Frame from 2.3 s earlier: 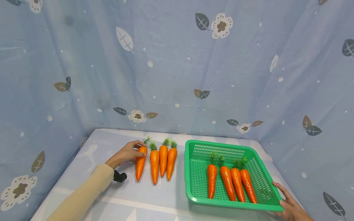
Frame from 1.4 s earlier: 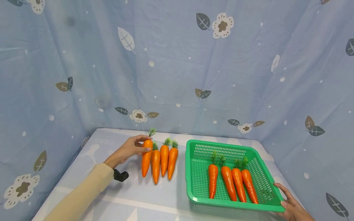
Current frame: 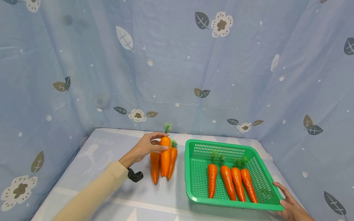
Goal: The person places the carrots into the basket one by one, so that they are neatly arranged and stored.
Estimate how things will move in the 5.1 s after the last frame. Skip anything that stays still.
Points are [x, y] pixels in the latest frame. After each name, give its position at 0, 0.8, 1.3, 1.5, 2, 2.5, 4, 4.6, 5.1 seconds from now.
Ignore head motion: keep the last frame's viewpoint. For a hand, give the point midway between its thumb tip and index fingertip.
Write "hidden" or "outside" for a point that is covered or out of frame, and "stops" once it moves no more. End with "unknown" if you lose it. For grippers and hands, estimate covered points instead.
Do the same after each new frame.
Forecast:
orange carrot with green top: [165, 155] [181, 156] [195, 159] [197, 160] [205, 160] [209, 162] [206, 178] stops
left hand: [166, 142] [182, 144] [196, 147] [199, 148] [207, 149] [211, 151] [209, 168] [208, 167] [212, 165]

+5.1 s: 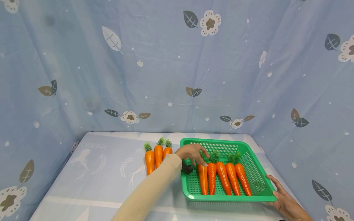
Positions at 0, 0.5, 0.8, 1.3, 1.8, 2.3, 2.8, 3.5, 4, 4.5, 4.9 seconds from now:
left hand: [207, 163] [203, 151] [191, 145] [166, 144] [149, 149] [142, 150] [145, 151] [150, 155] [152, 157] [151, 157] [150, 154]

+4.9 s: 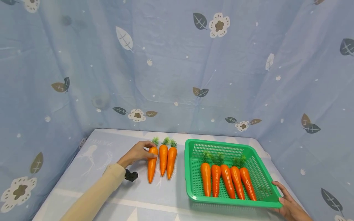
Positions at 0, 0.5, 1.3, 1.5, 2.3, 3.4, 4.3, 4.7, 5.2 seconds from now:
orange carrot with green top: [152, 164] [151, 162] [156, 156] [158, 155] [172, 152] [202, 155] [230, 163] [241, 168] [247, 176]
left hand: [155, 152] [153, 149] [157, 143] [161, 143] [175, 140] [204, 141] [232, 151] [242, 156] [244, 163]

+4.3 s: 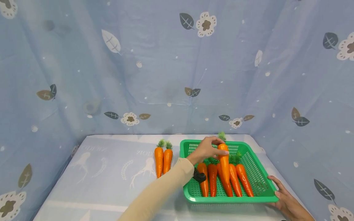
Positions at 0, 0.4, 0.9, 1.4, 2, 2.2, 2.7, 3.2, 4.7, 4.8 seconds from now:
orange carrot with green top: [224, 161] [236, 166] [242, 173] [247, 176] stops
left hand: [226, 149] [235, 153] [239, 160] [240, 164] [241, 161] [239, 158] [218, 145] [189, 143] [155, 149] [156, 149]

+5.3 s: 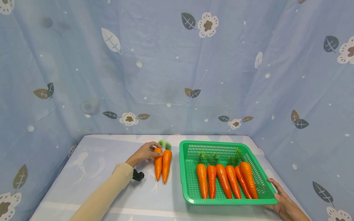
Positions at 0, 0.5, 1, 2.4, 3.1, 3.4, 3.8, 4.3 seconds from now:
orange carrot with green top: [158, 163] [153, 162] [152, 162] [157, 153] [166, 149] [172, 151] [181, 153] [192, 155]
left hand: [160, 152] [156, 152] [156, 153] [159, 141] [167, 139] [174, 140] [183, 141] [194, 143]

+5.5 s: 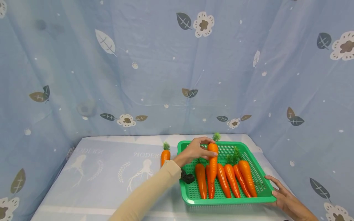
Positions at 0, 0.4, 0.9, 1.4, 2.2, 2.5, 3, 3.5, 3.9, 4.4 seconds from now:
orange carrot with green top: [213, 161] [220, 165] [227, 171] [234, 175] [239, 177] stops
left hand: [215, 150] [222, 154] [229, 160] [234, 164] [233, 163] [229, 154] [213, 144] [191, 138] [174, 142] [163, 151]

